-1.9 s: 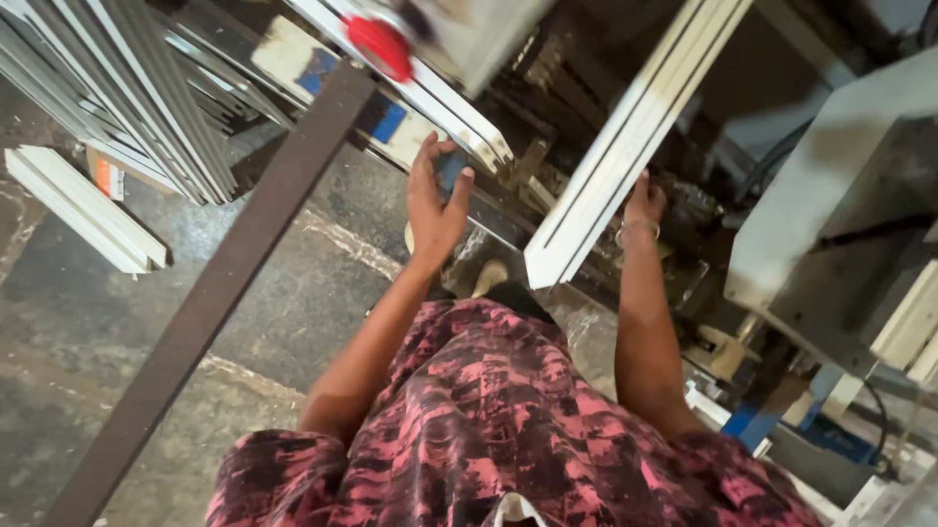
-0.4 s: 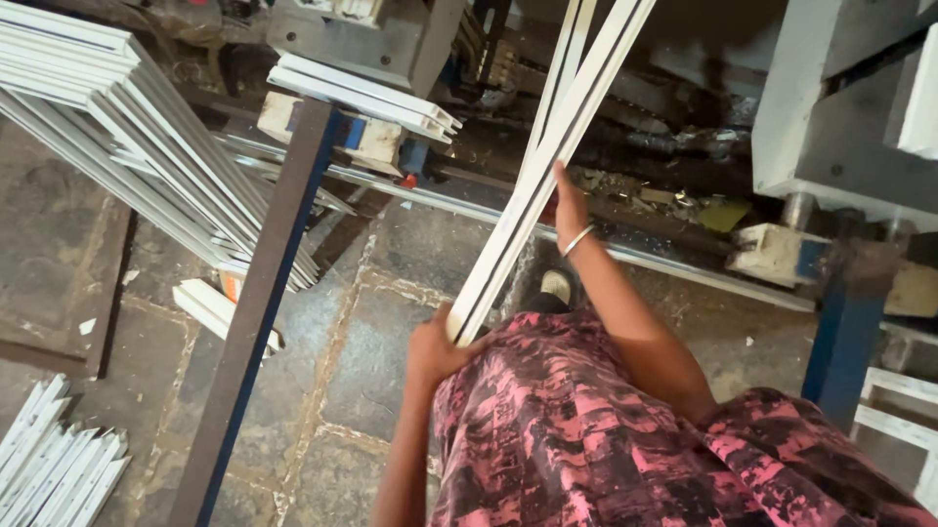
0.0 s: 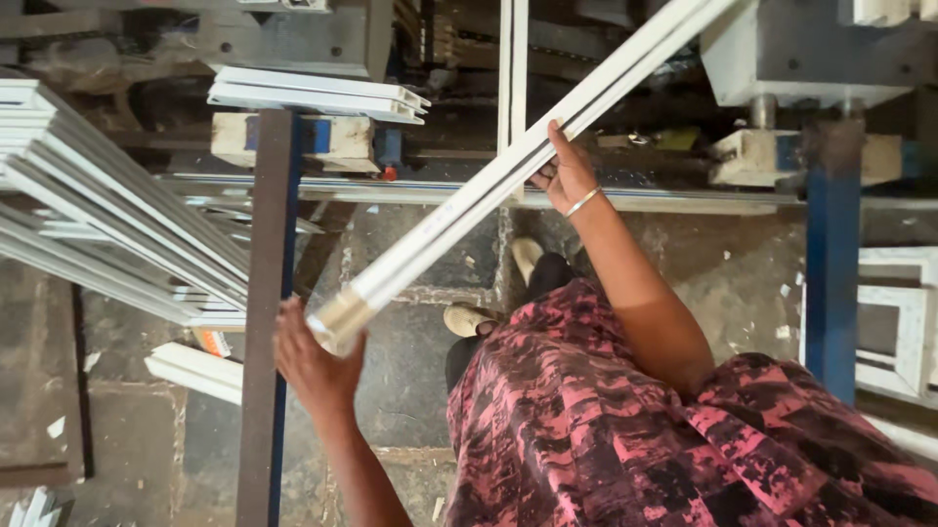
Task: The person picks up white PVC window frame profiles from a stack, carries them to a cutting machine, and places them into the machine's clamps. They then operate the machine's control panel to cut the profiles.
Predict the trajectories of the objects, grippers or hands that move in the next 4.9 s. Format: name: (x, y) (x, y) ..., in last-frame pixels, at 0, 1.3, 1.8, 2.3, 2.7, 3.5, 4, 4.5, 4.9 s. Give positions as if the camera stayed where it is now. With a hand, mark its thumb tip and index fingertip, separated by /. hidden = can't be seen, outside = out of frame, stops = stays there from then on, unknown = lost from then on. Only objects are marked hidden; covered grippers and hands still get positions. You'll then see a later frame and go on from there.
long white PVC profile with black stripe: (535, 149) outside outside outside outside outside outside outside outside
left hand: (364, 333)/(297, 303) (320, 312)/(221, 337) (314, 308)/(215, 337) (276, 250)/(197, 279) (39, 52)/outside unknown
right hand: (554, 120)/(539, 130) outside unknown

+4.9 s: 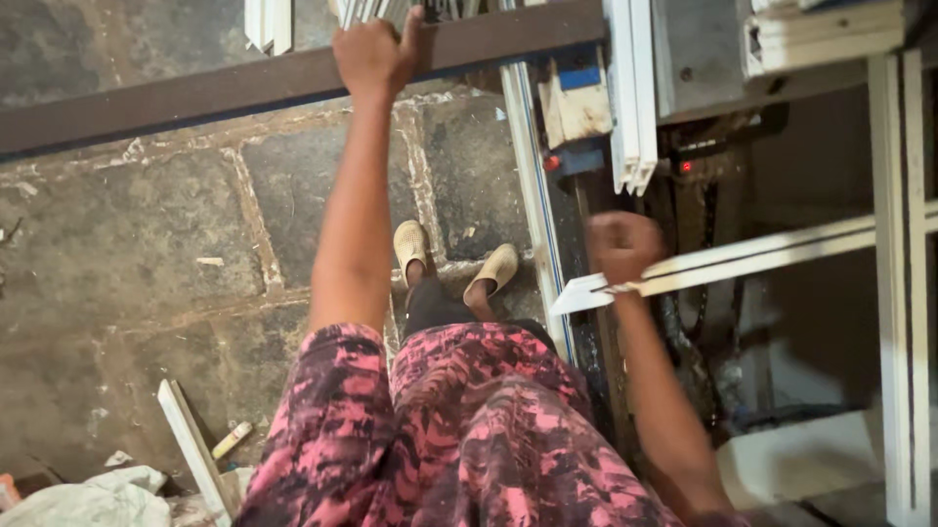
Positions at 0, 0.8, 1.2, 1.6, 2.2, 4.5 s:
left hand: outside/(389, 41) (442, 11)/(394, 38) unknown
right hand: (614, 209)/(616, 210) (500, 198)/(505, 196) (511, 218)/(517, 220) (508, 241)/(523, 237) (493, 253)/(520, 257) (528, 213)/(549, 213)

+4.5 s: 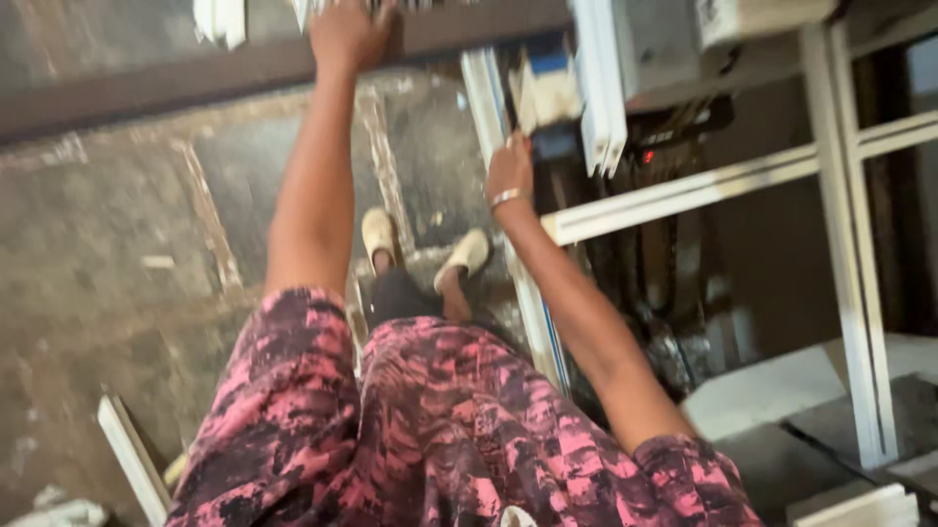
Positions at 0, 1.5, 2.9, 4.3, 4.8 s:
short mitred white PVC profile: (608, 73) (635, 108) (622, 30) (593, 21) hidden
short cream ribbed PVC block: (765, 18) hidden hidden hidden (673, 118)
right hand: (491, 154)/(511, 154) (666, 167)/(644, 212) outside/(664, 7) (734, 88)/(749, 95) (692, 155)/(673, 155)

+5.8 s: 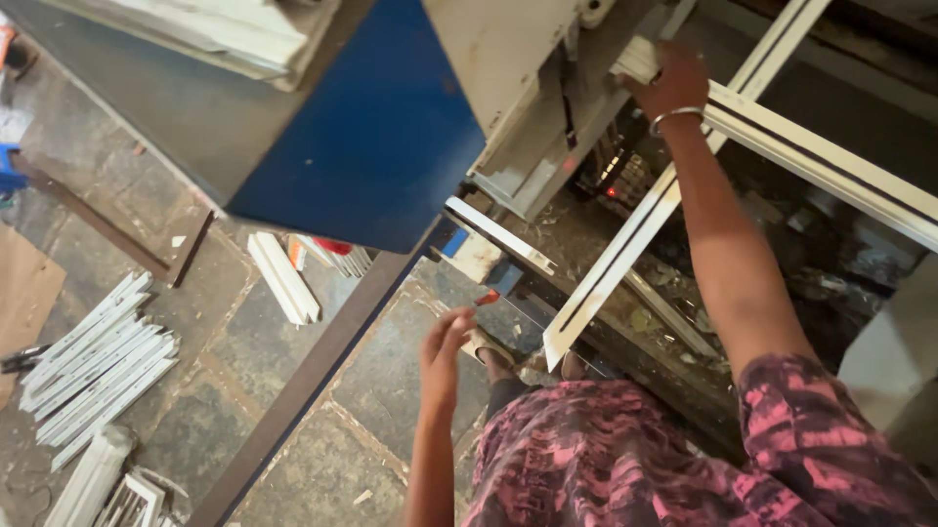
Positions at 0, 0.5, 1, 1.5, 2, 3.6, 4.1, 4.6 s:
short cream ribbed PVC block: (642, 62) (644, 58) (640, 60) (639, 60) (639, 59) (638, 63) (646, 66) (688, 73)
left hand: (461, 326)/(470, 314) (379, 356)/(386, 341) (292, 293)/(256, 190) (231, 305)/(284, 242) (202, 281)/(239, 210) (221, 265)/(265, 205) (272, 253)/(256, 221) (332, 309)/(286, 259)
right hand: (609, 76)/(646, 33) (613, 75)/(654, 39) (610, 73)/(667, 52) (614, 80)/(653, 39) (612, 79)/(652, 41) (616, 84)/(652, 37) (624, 86)/(657, 39) (666, 92)/(735, 46)

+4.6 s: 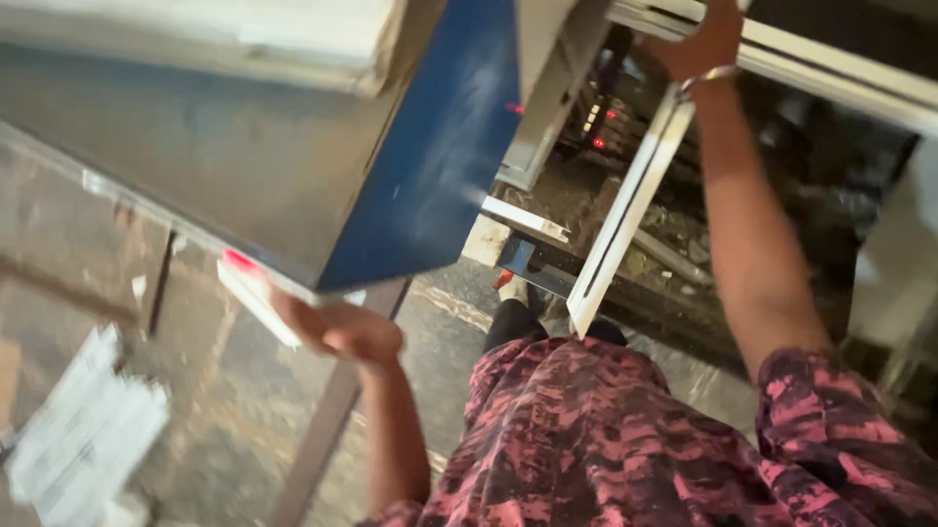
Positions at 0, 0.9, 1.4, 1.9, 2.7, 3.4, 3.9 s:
short white PVC block: hidden outside (869, 410) (924, 241) outside outside outside
left hand: (345, 340)/(282, 297) (717, 348)/(721, 341) (839, 439)/(935, 384) (858, 259)/(871, 215) outside outside outside
right hand: (632, 38)/outside outside (906, 448)/(876, 436) outside/(916, 484) outside outside outside

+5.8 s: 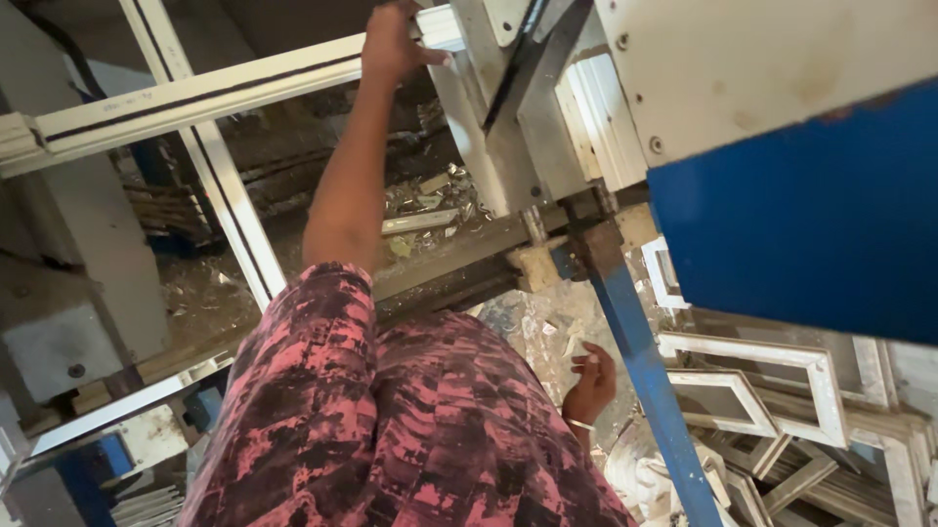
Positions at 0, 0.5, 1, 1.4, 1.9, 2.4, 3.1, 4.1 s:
short mitred white PVC profile: outside outside outside outside outside outside (7, 364) (6, 356)
left hand: (455, 59)/(427, 3) (471, 180)/(394, 103) (305, 399)/(252, 409) (122, 441)/(55, 460) (46, 385)/outside (45, 393)/outside (80, 366)/(40, 389) (84, 364)/(43, 381)
right hand: (594, 354)/(587, 345) (575, 336)/(564, 335) (457, 288)/(453, 292) (382, 357)/(381, 362) (260, 418)/(265, 410) outside (144, 374)/(173, 387) outside

